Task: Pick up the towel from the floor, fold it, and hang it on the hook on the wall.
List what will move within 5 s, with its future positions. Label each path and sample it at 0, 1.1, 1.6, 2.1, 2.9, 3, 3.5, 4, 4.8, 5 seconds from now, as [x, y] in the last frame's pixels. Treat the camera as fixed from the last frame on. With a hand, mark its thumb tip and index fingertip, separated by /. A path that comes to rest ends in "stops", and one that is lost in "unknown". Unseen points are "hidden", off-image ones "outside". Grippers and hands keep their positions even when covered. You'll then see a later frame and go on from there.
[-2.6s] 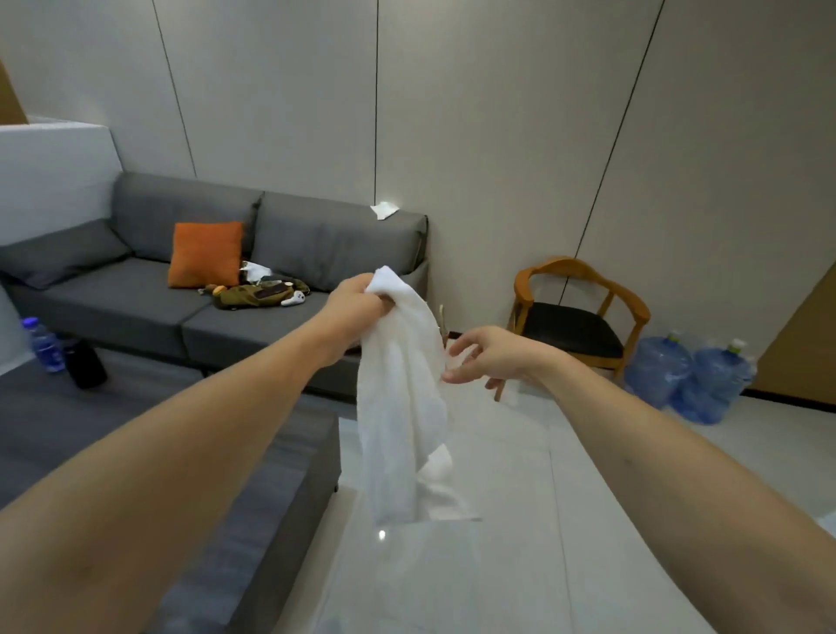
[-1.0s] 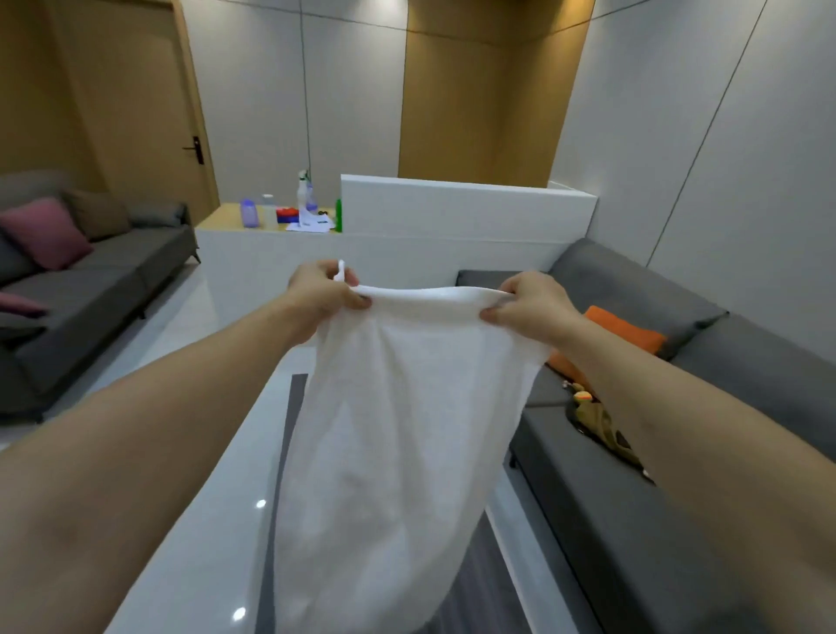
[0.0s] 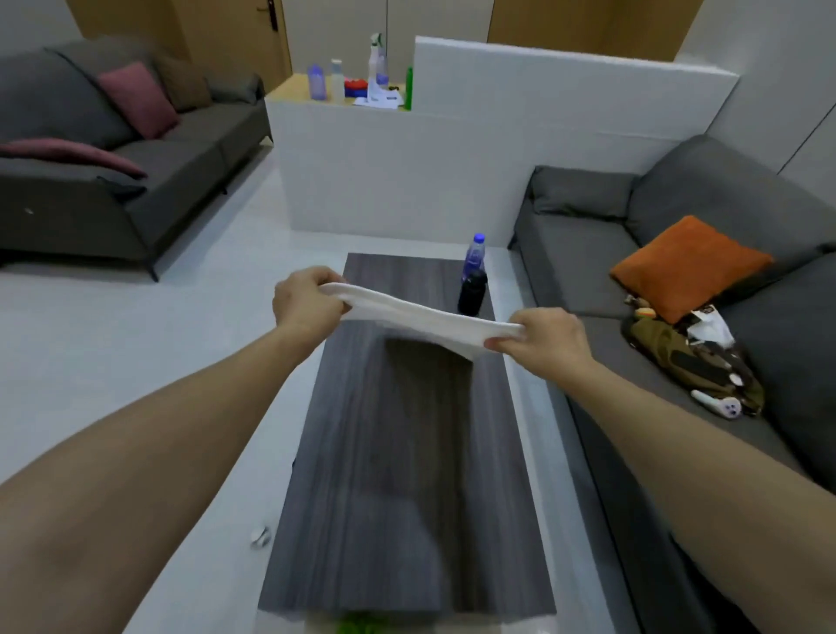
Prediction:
white towel: [421, 323] [421, 462] [420, 483] [420, 462] [421, 432] [424, 426] [420, 368] [421, 349] [431, 491] [430, 490]
left hand: [342, 303]/[348, 292] [355, 410]/[356, 418] [368, 423]/[368, 416] [367, 405]/[379, 407] [367, 352]/[338, 354] [355, 343]/[332, 346] [347, 313]/[349, 296] [345, 365]/[354, 364] [402, 470]/[396, 465] [395, 444]/[388, 432]
right hand: [484, 338]/[509, 339] [477, 405]/[481, 405] [453, 428]/[456, 414] [463, 409]/[458, 404] [540, 399]/[548, 404] [545, 379]/[549, 379] [509, 324]/[500, 306] [497, 377]/[490, 377] [434, 456]/[430, 453] [435, 440]/[426, 428]

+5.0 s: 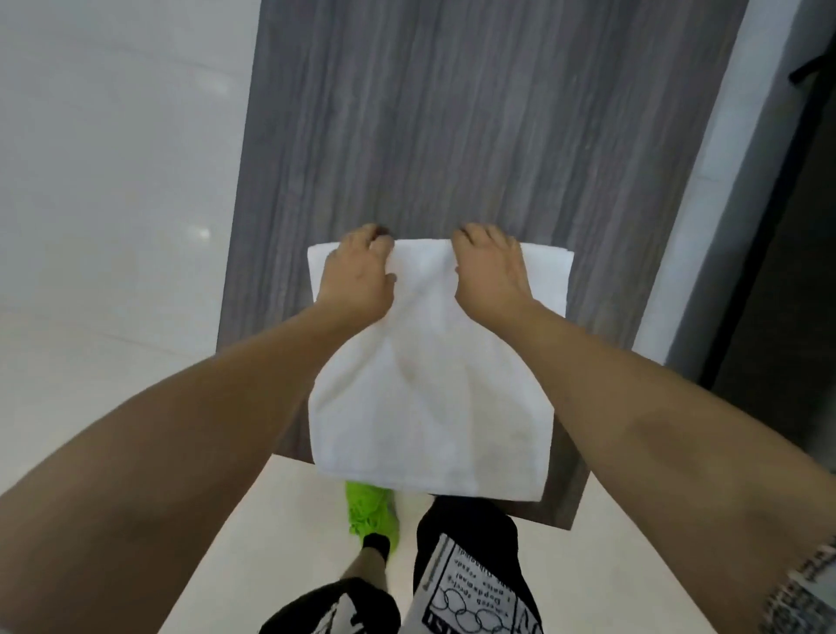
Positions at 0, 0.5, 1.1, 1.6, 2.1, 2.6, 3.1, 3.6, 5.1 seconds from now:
white towel: [435, 370] [424, 379] hidden hidden outside outside outside outside outside
left hand: [391, 272]/[385, 240] [355, 263]/[352, 259] outside unknown
right hand: [471, 273]/[460, 242] [467, 269]/[468, 266] outside unknown

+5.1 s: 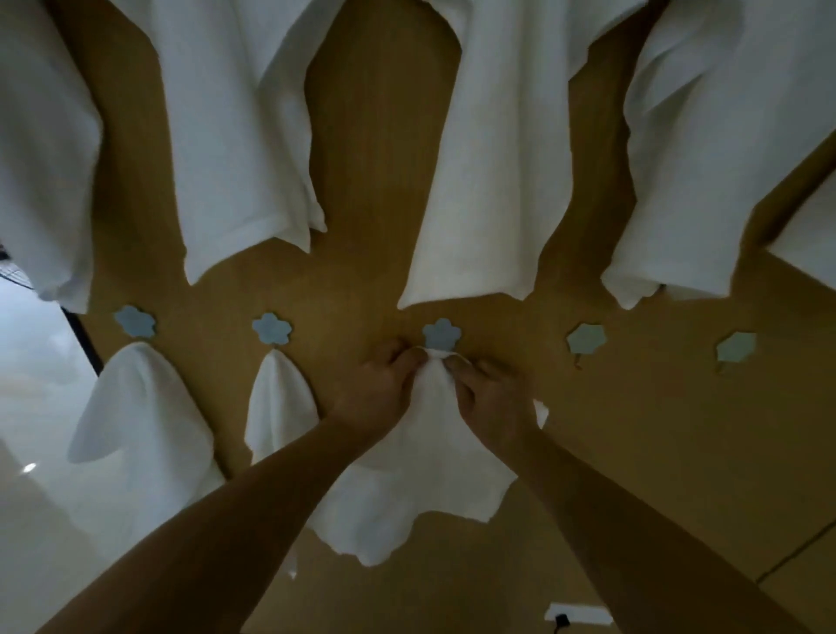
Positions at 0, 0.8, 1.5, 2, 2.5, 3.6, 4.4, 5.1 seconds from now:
white towel: [418, 457] [448, 454] [406, 468] [396, 501] hidden hidden hidden hidden
left hand: [408, 369]/[418, 354] [417, 444]/[419, 427] [411, 466]/[415, 437] outside unknown
right hand: [461, 368]/[451, 358] [453, 435]/[453, 413] [445, 532]/[464, 494] outside unknown

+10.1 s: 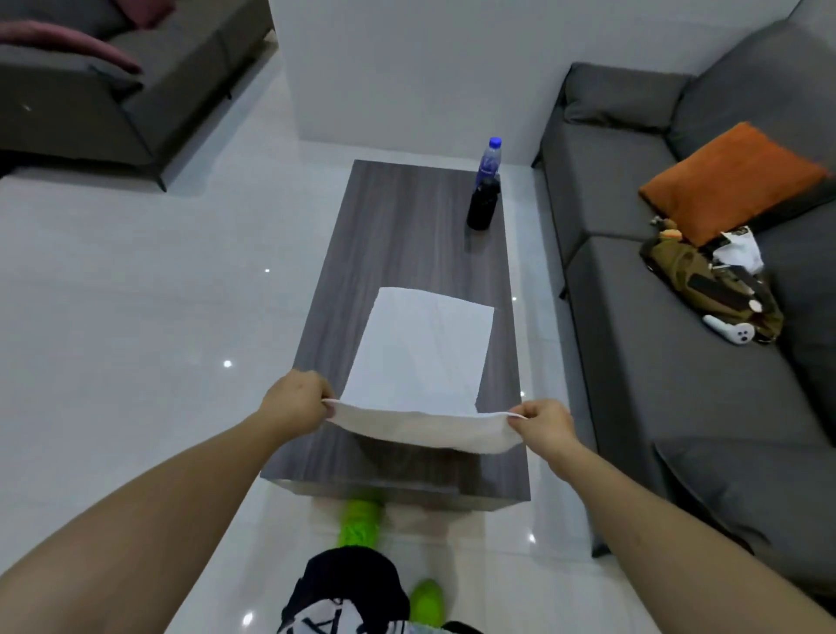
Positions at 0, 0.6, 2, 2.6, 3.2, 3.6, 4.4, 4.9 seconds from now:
white towel: [421, 369] [416, 350] [424, 389] [402, 406] outside outside hidden hidden
left hand: [328, 407]/[329, 410] [358, 302]/[355, 309] [344, 430]/[332, 425] [320, 367]/[309, 356] outside outside unknown
right hand: [509, 416]/[506, 418] [497, 324]/[495, 326] [489, 455]/[505, 446] [491, 387]/[497, 382] outside unknown

